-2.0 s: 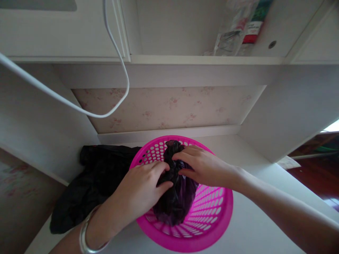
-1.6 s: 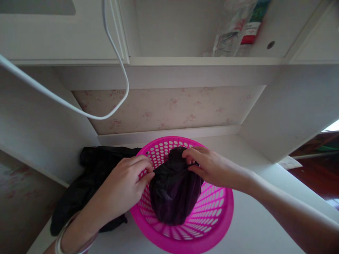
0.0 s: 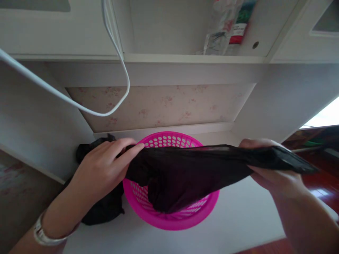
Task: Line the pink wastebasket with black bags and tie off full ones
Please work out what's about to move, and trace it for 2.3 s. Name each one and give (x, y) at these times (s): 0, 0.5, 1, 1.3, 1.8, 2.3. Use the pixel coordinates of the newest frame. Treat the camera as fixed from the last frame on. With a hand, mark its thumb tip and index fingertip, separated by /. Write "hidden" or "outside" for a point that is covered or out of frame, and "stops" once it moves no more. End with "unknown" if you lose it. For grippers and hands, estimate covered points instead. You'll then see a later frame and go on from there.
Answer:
black trash bag: (185, 175) (183, 183) (172, 196) (173, 196) (169, 192) (171, 193)
left hand: (128, 156)/(142, 149) (116, 193)/(130, 187) (109, 236)/(110, 229) (122, 205)/(118, 192) (106, 186)/(106, 182) (109, 173)/(108, 175)

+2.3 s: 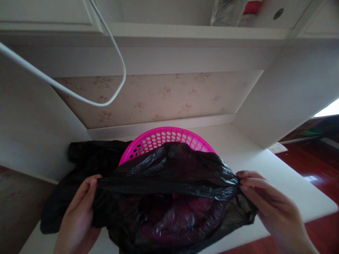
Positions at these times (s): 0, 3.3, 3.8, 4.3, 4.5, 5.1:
black trash bag: (172, 198) hidden hidden (172, 189) (174, 182) (174, 157)
pink plastic wastebasket: (167, 143) hidden hidden (172, 187) (174, 179) (173, 153)

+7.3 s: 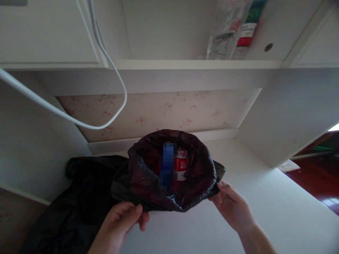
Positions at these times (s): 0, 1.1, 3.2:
black trash bag: (171, 174) (168, 166) (170, 161)
left hand: (142, 207)/(141, 219) (133, 153)/(138, 152) (131, 161)/(130, 148)
right hand: (216, 182)/(220, 195) (202, 151)/(198, 148) (201, 156)/(199, 149)

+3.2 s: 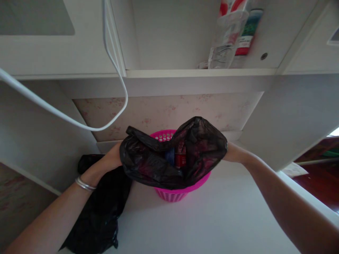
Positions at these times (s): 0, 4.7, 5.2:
black trash bag: (175, 159) hidden (176, 204)
left hand: (139, 157)/(139, 146) (169, 208)/(185, 181) (131, 186)/(141, 176)

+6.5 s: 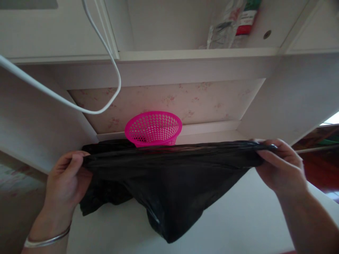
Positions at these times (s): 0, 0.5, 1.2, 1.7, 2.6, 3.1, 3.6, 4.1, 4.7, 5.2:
black trash bag: (174, 183) (177, 188) (176, 185) (176, 204) (170, 214) (168, 219) (168, 220) (173, 218) (176, 218) (175, 221)
left hand: (83, 151)/(80, 157) (103, 168)/(100, 143) (124, 165)/(131, 151) (116, 146)/(122, 159) (136, 156)/(139, 172) (163, 170)/(162, 173) (169, 170)/(162, 164) (168, 184)/(170, 186) (171, 174)/(175, 173) (155, 175)/(161, 181)
right hand: (258, 148)/(266, 146) (260, 147)/(265, 133) (245, 172)/(220, 144) (241, 140)/(231, 154) (214, 172)/(208, 174) (176, 177)/(186, 172) (164, 183)/(172, 175) (168, 171)/(169, 171) (178, 162)/(174, 161) (185, 159)/(182, 162)

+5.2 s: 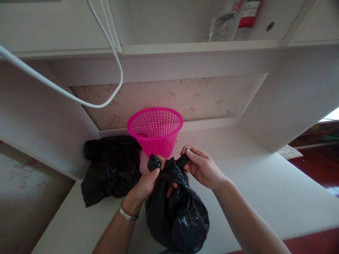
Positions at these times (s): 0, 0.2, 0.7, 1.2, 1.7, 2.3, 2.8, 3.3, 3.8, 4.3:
black trash bag: (177, 208) (179, 209) (178, 206) (176, 212) (176, 214) (176, 209) (174, 201) (178, 213) (187, 190) (242, 159)
left hand: (158, 167)/(164, 173) (171, 173)/(172, 176) (177, 172)/(177, 166) (168, 180)/(171, 181) (167, 185)/(173, 184) (165, 184)/(168, 180) (143, 178)/(144, 180) (178, 167)/(179, 168) (149, 168)/(149, 167) (159, 186)/(160, 187)
right hand: (187, 151)/(184, 155) (187, 145)/(185, 149) (191, 153)/(182, 159) (178, 177)/(172, 167) (184, 176)/(170, 164) (184, 167)/(181, 162) (207, 169)/(206, 167) (173, 182)/(165, 161) (208, 148)/(206, 147) (265, 128)/(269, 126)

